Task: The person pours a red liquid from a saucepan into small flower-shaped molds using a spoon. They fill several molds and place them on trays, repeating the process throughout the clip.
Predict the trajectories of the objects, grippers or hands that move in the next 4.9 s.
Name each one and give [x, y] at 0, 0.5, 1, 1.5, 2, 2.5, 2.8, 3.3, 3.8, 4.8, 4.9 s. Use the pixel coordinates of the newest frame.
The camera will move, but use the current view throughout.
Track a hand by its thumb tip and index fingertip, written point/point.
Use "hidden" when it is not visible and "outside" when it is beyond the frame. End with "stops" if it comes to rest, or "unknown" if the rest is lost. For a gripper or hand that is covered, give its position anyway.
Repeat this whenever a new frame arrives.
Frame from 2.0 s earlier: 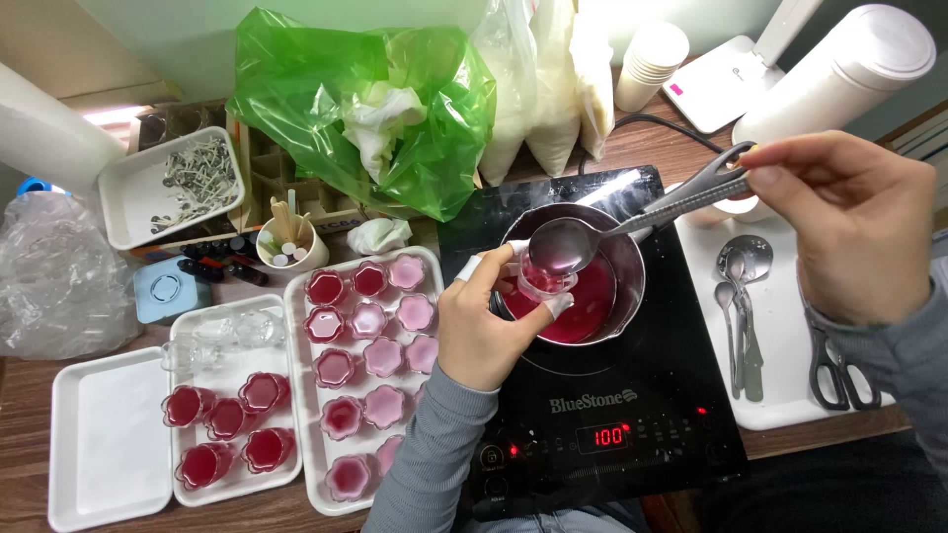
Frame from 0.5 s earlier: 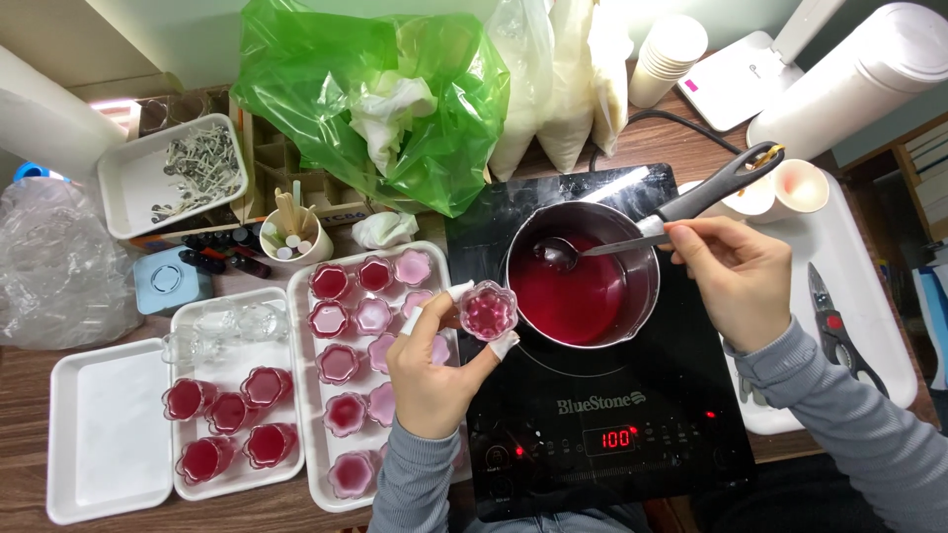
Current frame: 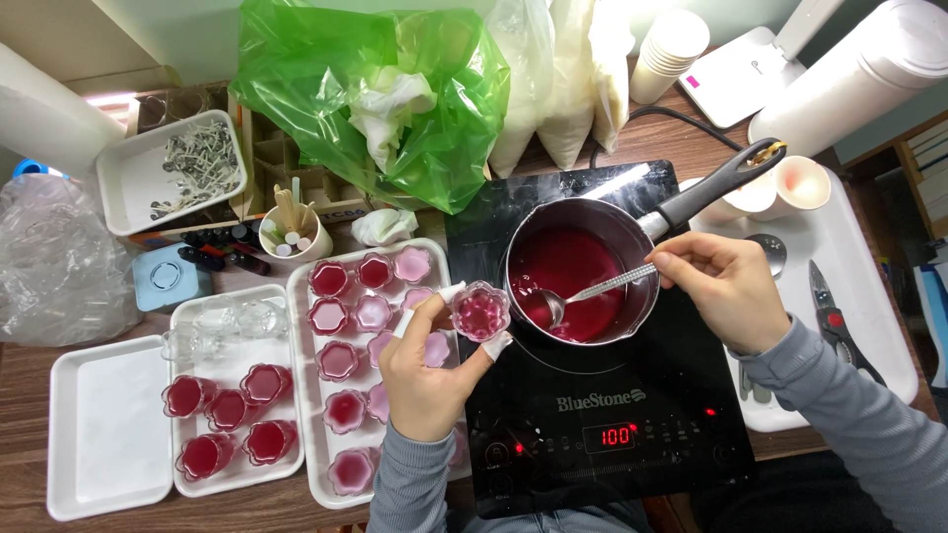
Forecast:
long metal spoon: [595, 290] [608, 264] [661, 218] [651, 231] [661, 237] [636, 229] [604, 235] [590, 284] [608, 252] [649, 232] [651, 235]
clear flower-shaped mold: [480, 312] [480, 309] [531, 285] [550, 275] [547, 277] [497, 284] [484, 294] [475, 297] [478, 296] [550, 278] [550, 278]
left hand: [503, 338]/[459, 289] [504, 335]/[462, 287] [551, 313]/[512, 257] [572, 295]/[531, 238] [565, 297]/[524, 242] [519, 311]/[475, 258] [506, 321]/[464, 270] [498, 322]/[453, 274] [502, 321]/[459, 273] [568, 298]/[529, 243] [568, 298]/[529, 243]
right hand: [663, 261]/[652, 256] [705, 239]/[691, 238] [794, 189]/[771, 190] [789, 197]/[770, 200] [835, 215]/[828, 203] [732, 210]/[720, 208] [670, 219]/[664, 214] [649, 247]/[641, 242] [699, 223]/[684, 226] [791, 191]/[774, 189] [794, 200]/[781, 194]

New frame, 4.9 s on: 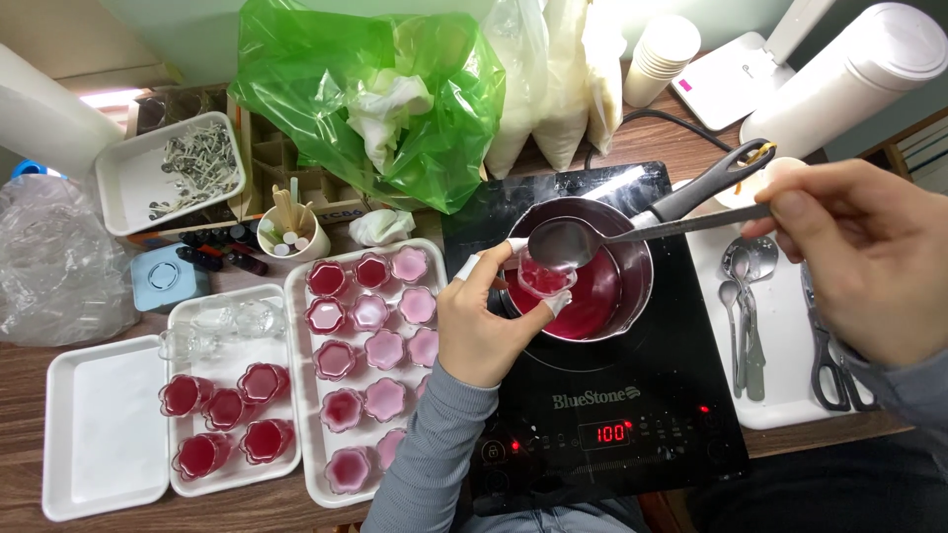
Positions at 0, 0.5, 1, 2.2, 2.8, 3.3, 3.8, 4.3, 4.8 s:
long metal spoon: [643, 232] [650, 211] [611, 238] [608, 245] [652, 208] [645, 233] [660, 215] [608, 232] [580, 277]
clear flower-shaped mold: [545, 275] [537, 277] [485, 283] [477, 284] [539, 277] [547, 277] [536, 276] [503, 276] [486, 277]
left hand: [563, 295]/[524, 241] [553, 306]/[519, 246] [505, 311]/[467, 262] [498, 311]/[459, 263] [557, 301]/[524, 245] [562, 299]/[525, 243] [552, 302]/[519, 246] [521, 305]/[480, 255] [503, 305]/[464, 255]
right hand: [780, 197]/[768, 192] [784, 177]/[761, 177] [688, 210]/[677, 206] [694, 207]/[677, 210] [777, 161]/[758, 163] [783, 195]/[778, 186] [805, 166]/[788, 164] [684, 218]/[675, 210] [637, 246]/[630, 238]

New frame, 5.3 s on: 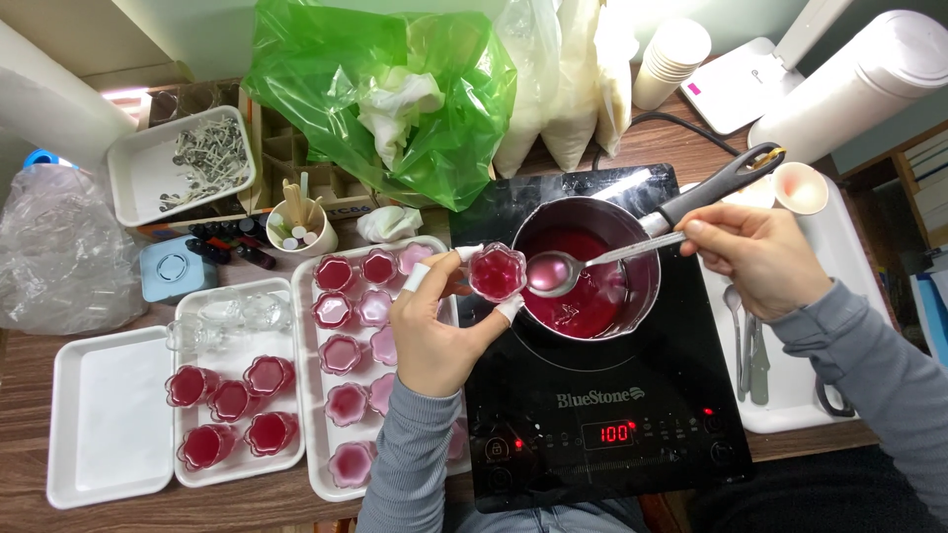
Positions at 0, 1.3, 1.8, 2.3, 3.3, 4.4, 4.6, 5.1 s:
long metal spoon: [609, 258] [666, 233] [679, 203] [621, 232] [615, 245] [657, 225] [659, 243] [676, 213]
clear flower-shaped mold: [496, 272] [557, 270] [551, 268] [512, 271] [500, 271] [553, 271] [550, 270] [545, 272]
left hand: [514, 300]/[475, 249] [569, 295]/[535, 237] [561, 299]/[531, 241] [530, 300]/[490, 246] [520, 298]/[480, 246] [567, 297]/[528, 243] [565, 296]/[525, 239] [554, 306]/[523, 247]
right hand: [694, 229]/[680, 228] [809, 201]/[801, 185] [826, 164]/[806, 163] [704, 206]/[695, 200] [702, 209]/[687, 207] [793, 186]/[780, 179] [810, 238]/[812, 214] [829, 172]/[815, 173]

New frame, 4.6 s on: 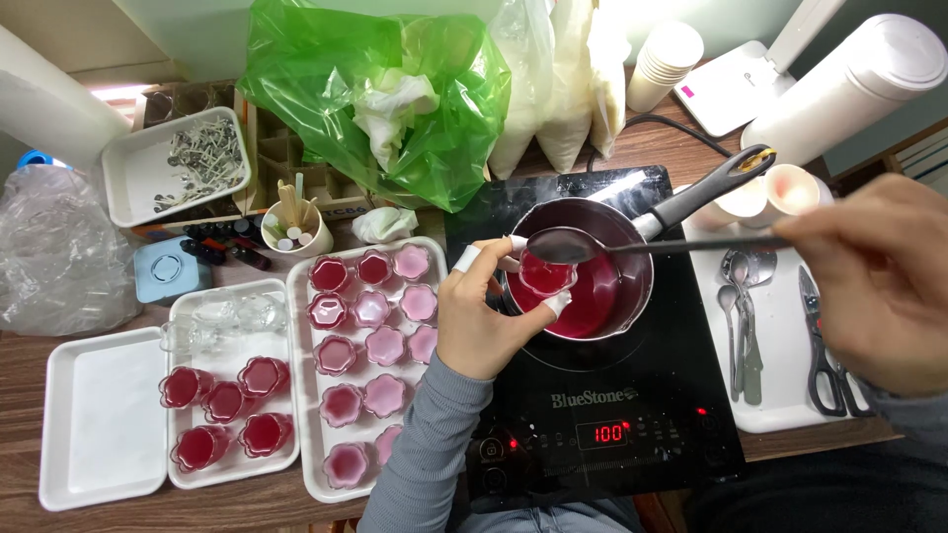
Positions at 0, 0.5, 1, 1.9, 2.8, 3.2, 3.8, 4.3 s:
long metal spoon: [652, 246] [669, 216] [606, 258] [629, 232] [645, 222] [664, 209] [632, 258] [693, 218]
clear flower-shaped mold: [545, 272] [540, 274] [509, 272] [509, 272] [545, 276] [533, 272] stops
left hand: [559, 298]/[519, 242] [549, 308]/[518, 249] [528, 301]/[490, 247] [525, 301]/[491, 247] [558, 304]/[526, 248] [544, 306]/[509, 249] [538, 307]/[506, 248] [543, 311]/[513, 252]
right hand: [800, 241]/[801, 217] [819, 176]/[804, 177] [674, 229]/[667, 221] [730, 199]/[713, 199] [764, 172]/[752, 164] [783, 165]/[764, 169] [724, 272]/[709, 264] [846, 205]/[836, 212]

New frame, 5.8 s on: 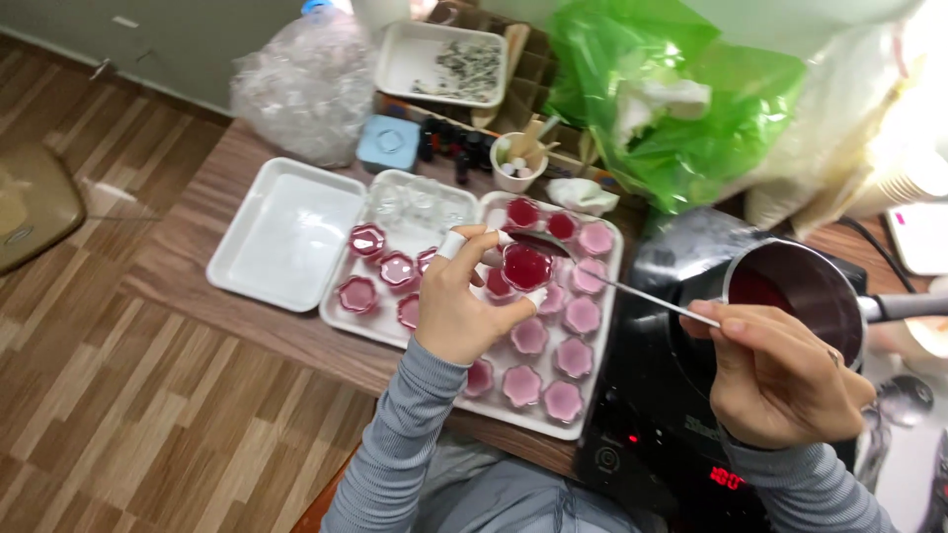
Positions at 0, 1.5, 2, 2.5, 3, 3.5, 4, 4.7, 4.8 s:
long metal spoon: [610, 283] [461, 187] [466, 186] [470, 187] [472, 188] [470, 190] [468, 189] [456, 198] [457, 199]
clear flower-shaped mold: [526, 266] [415, 207] [419, 207] [421, 212] [425, 214] [425, 218] stops
left hand: [534, 298]/[508, 240] [425, 228]/[396, 191] [427, 228]/[404, 193] [425, 235]/[409, 197] [426, 241]/[415, 200] [426, 242]/[418, 201] [416, 241]/[407, 198] [379, 189]/[384, 190] [363, 187]/[380, 197]
right hand: [724, 312]/[744, 313] [526, 186]/[526, 178] [530, 183]/[531, 175] [534, 184]/[535, 177] [536, 184]/[538, 175] [534, 184]/[535, 177] [529, 183]/[530, 176] [514, 190]/[513, 182] [515, 191]/[514, 183]

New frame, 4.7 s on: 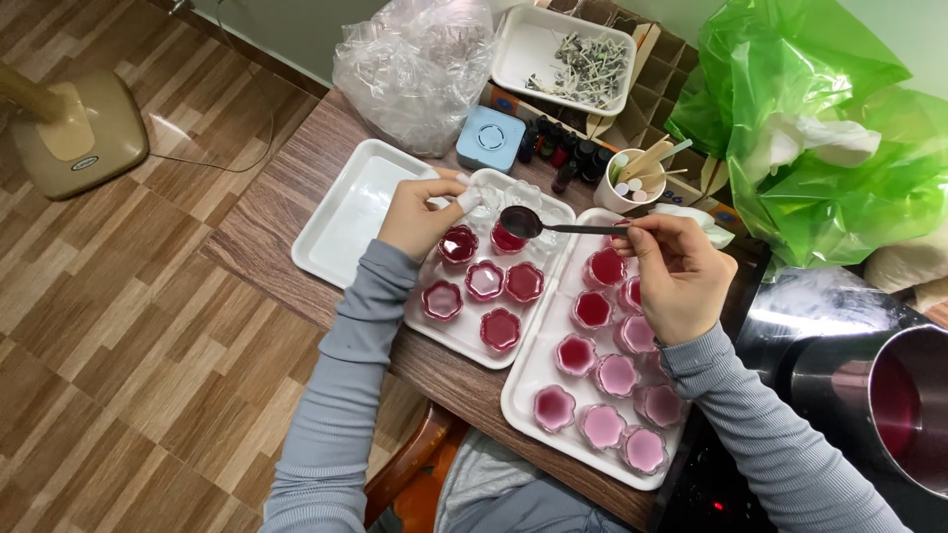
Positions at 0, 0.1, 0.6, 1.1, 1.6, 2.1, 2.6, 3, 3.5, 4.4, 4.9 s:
long metal spoon: [567, 228] [568, 229] [570, 226] [578, 215] [559, 180] [583, 208] [763, 319] [885, 495] outside outside outside
clear flower-shaped mold: [484, 204] [484, 204] [484, 204] [488, 201] [491, 191] [513, 198] [607, 271] [767, 436] [860, 510] [932, 481] [930, 491]
left hand: [475, 200]/[477, 200] [462, 198]/[476, 210] [470, 220]/[462, 165] [488, 228]/[476, 177] [496, 216]/[480, 172] [521, 227]/[499, 169] [617, 311]/[600, 228] [760, 472]/[757, 389] outside/[859, 468] [899, 506]/[906, 437] [903, 521]/[913, 453]
right hand: [637, 231]/[638, 222] [638, 232]/[639, 223] [640, 228]/[642, 221] [654, 212]/[655, 204] [632, 175]/[635, 168] [658, 221]/[672, 213] [909, 355]/[918, 325] outside outside outside outside

